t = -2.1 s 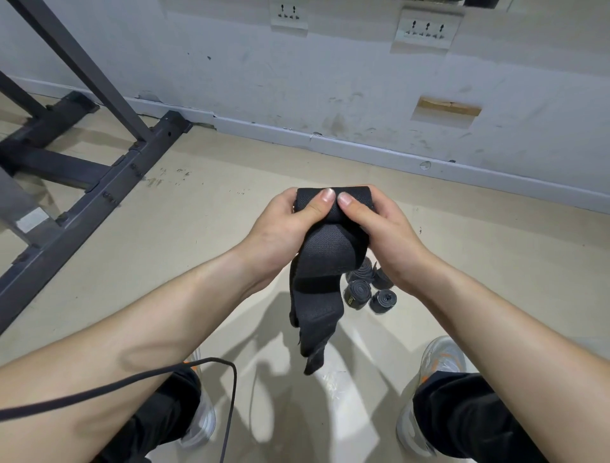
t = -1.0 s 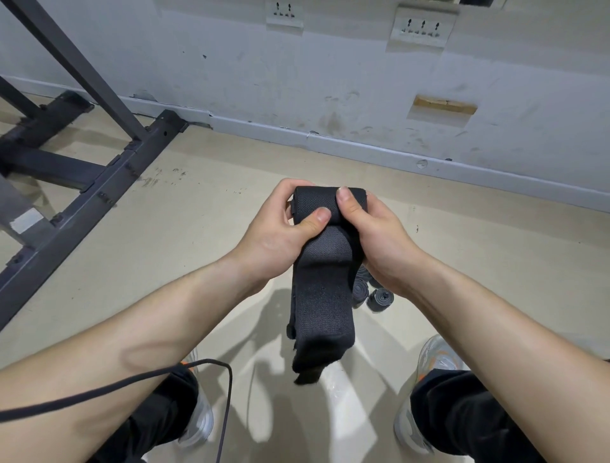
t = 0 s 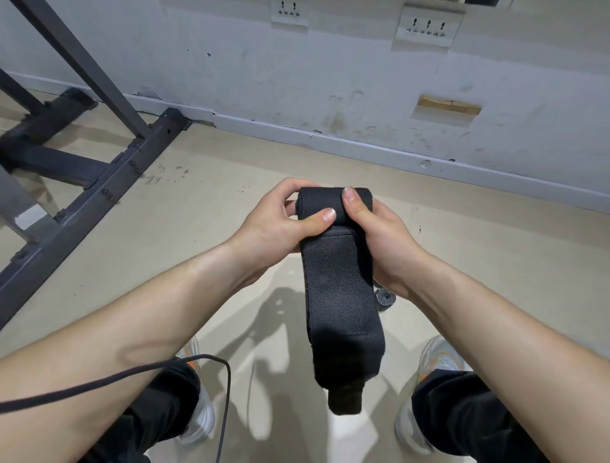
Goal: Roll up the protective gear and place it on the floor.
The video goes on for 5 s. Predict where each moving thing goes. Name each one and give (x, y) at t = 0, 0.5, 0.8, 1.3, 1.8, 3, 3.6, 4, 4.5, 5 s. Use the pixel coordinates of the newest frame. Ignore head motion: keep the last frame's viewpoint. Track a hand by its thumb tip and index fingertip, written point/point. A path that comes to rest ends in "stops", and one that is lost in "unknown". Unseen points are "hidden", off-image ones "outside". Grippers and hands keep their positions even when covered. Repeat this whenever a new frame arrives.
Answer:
black wrap with XTEP logo: (334, 209) (284, 168) (250, 158) (250, 150) (292, 170) (335, 202) (339, 206) (319, 193) (301, 181) (319, 191)
left hand: (335, 211)/(326, 197) (277, 153)/(291, 170) (244, 140)/(248, 152) (242, 138)/(230, 139) (287, 167)/(275, 154) (328, 195)/(334, 207) (335, 197)/(337, 207) (315, 188)/(308, 184) (297, 185)/(283, 162) (316, 203)/(309, 165)
right hand: (342, 192)/(323, 201) (310, 256)/(307, 257) (299, 254)/(298, 267) (298, 280)/(298, 286) (312, 310)/(309, 267) (340, 196)/(336, 192) (346, 193)/(339, 196) (320, 223)/(316, 221) (315, 233)/(309, 239) (329, 250)/(317, 229)

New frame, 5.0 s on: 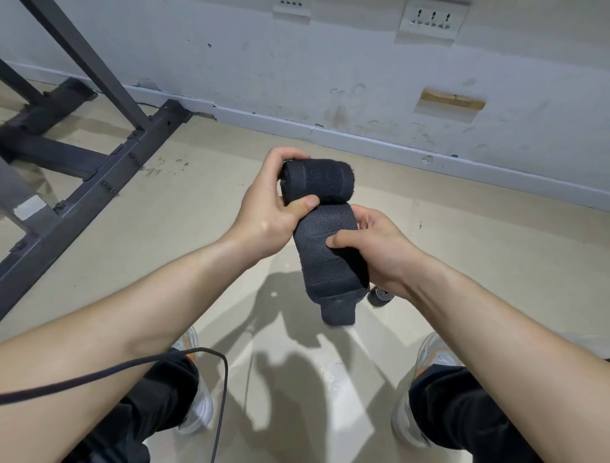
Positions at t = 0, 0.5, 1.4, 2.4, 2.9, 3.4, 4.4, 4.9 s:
black wrap with XTEP logo: (318, 183) (318, 188) (314, 194) (317, 205) (291, 178) (281, 177) (336, 229) (351, 237)
left hand: (316, 195)/(309, 157) (320, 190)/(309, 175) (317, 192)/(313, 187) (316, 190)/(327, 198) (293, 163)/(294, 169) (294, 179)/(271, 154) (349, 240)/(347, 214) (358, 264)/(336, 204)
right hand: (327, 243)/(316, 222) (330, 245)/(321, 223) (320, 227)/(317, 234) (327, 231)/(325, 228) (323, 217)/(325, 244) (326, 207)/(331, 205) (380, 186)/(355, 178) (351, 207)/(360, 206)

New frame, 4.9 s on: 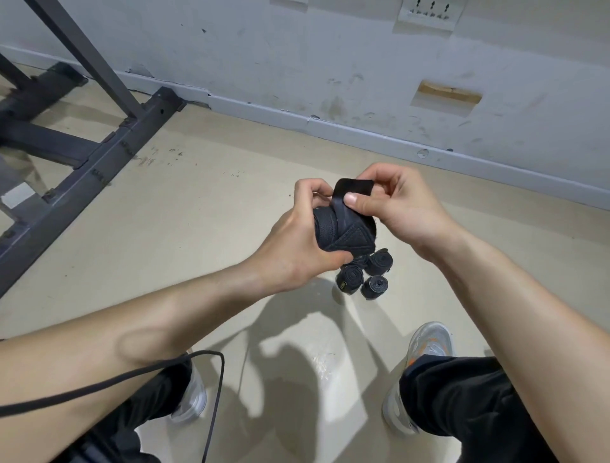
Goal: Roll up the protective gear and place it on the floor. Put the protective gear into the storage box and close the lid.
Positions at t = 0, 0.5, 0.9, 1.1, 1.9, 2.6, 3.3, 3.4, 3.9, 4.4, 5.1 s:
black wrap with XTEP logo: (344, 227) (340, 222) (335, 212) (333, 219) (291, 178) (325, 214) (333, 212) (336, 211) (391, 214) (382, 239) (384, 275)
left hand: (351, 253)/(329, 193) (342, 247)/(342, 194) (351, 229)/(335, 187) (348, 235)/(334, 197) (292, 163)/(283, 169) (327, 201)/(316, 197) (333, 173)/(323, 197) (337, 172)/(325, 193) (382, 166)/(375, 189) (343, 216)/(333, 224) (325, 256)/(333, 243)
right hand: (345, 197)/(354, 195) (338, 192)/(339, 192) (341, 189)/(328, 193) (336, 192)/(335, 193) (322, 218)/(330, 214) (334, 194)/(337, 199) (331, 185)/(330, 179) (334, 186)/(334, 177) (386, 190)/(379, 171) (386, 219)/(384, 212) (387, 263)/(387, 257)

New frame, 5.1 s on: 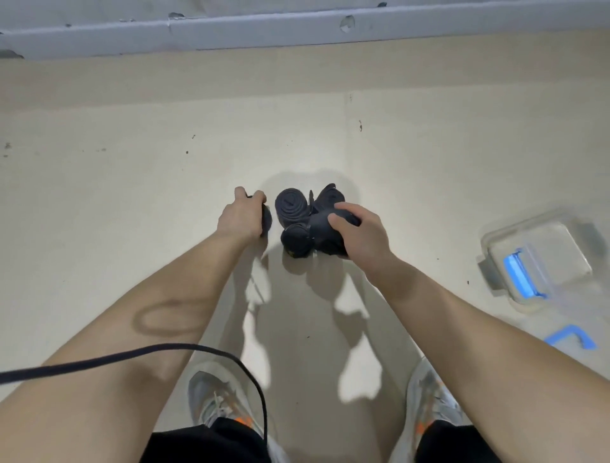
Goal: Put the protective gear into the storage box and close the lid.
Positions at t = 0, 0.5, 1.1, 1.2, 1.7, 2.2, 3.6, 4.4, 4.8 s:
black wrap with XTEP logo: (333, 232) (425, 235) outside outside (564, 282) (541, 293) (546, 293) stops
black rolled wrap with yellow mark: (261, 217) (326, 191) (599, 234) (608, 240) (542, 256) (536, 272) (522, 258) stops
large black rolled wrap: (292, 205) (292, 205) (292, 205) (292, 205) (292, 205) (292, 205) (296, 201) (286, 204) (324, 177)
black rolled wrap: (297, 240) (297, 240) (297, 240) (297, 240) (297, 240) (297, 240) (293, 240) (287, 239) (343, 218)
left hand: (253, 227)/(259, 202) (329, 210)/(323, 162) (606, 258)/outside outside (538, 257)/(543, 241) (504, 275)/(524, 269) (300, 217)/(293, 180) (293, 211)/(275, 185) (333, 180)/(331, 162)
right hand: (331, 215)/(331, 203) (430, 212)/(428, 192) outside outside (560, 277)/(574, 284) (533, 270)/(542, 285) (292, 255)/(307, 229) (289, 253)/(301, 227) (342, 238)/(349, 203)

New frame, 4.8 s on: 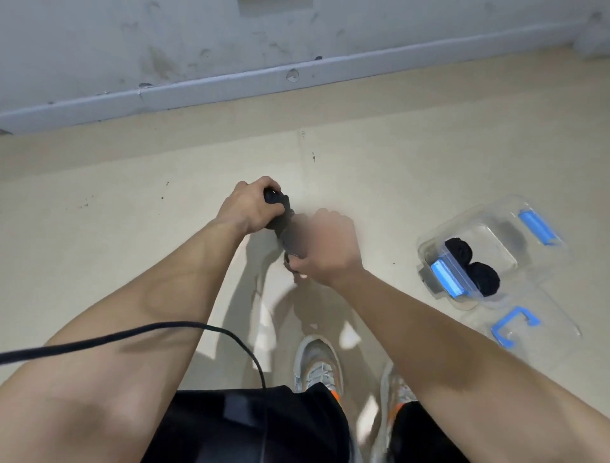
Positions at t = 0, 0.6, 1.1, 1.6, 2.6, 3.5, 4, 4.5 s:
large black rolled wrap: (276, 206) (493, 214) (508, 238) (504, 248) (491, 252) (482, 243) stops
black rolled wrap: (296, 239) (532, 236) (533, 254) (521, 261) (509, 264) stops
left hand: (281, 208)/(281, 193) (480, 239)/(494, 196) (503, 250)/(512, 223) (489, 257)/(493, 238) (493, 251)/(483, 243) (384, 242)/(378, 237) (288, 234)/(270, 209) (301, 234)/(297, 213)
right hand: (296, 256)/(299, 225) (517, 255)/(541, 230) (526, 261)/(545, 247) (507, 266)/(533, 259) (507, 267)/(519, 268) (435, 263)/(433, 247) (294, 268)/(307, 243) (301, 260)/(310, 246)

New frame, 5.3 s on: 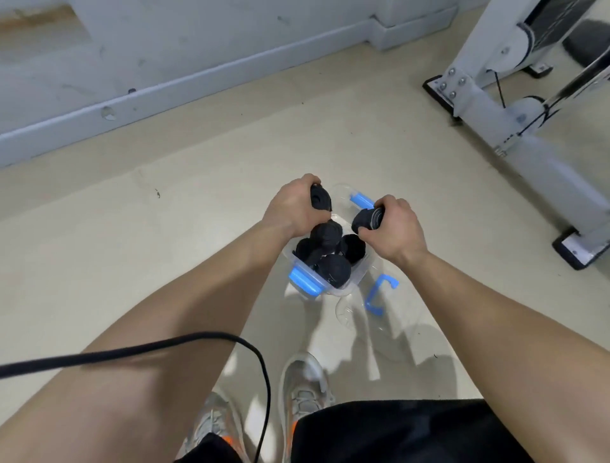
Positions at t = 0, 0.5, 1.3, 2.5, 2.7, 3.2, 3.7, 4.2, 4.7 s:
black rolled wrap with white lettering: (319, 199) (352, 207) (355, 218) (263, 262) stops
small black roll with gray edging: (368, 220) (369, 224) (366, 229) (264, 291) stops
clear storage box with blue latches: (333, 241) (333, 241) (333, 241) (342, 240) (331, 235) (285, 238) (227, 270) (232, 270) (232, 270)
clear lid with blue handle: (381, 300) (381, 300) (381, 300) (381, 300) (381, 300) (381, 300) (381, 300) (388, 297) (385, 256)
left hand: (328, 213)/(317, 182) (352, 218)/(352, 191) (346, 247)/(343, 220) (289, 266)/(289, 247) (286, 263)/(285, 246) (243, 268)/(239, 263) (212, 285)/(211, 283) (370, 301)/(352, 280) (351, 265)/(352, 267)
right hand: (362, 230)/(376, 211) (371, 234)/(378, 218) (374, 236)/(373, 229) (354, 269)/(366, 253) (330, 272)/(343, 260) (290, 271)/(300, 247) (284, 275)/(283, 263) (397, 309)/(416, 311) (400, 275)/(417, 274)

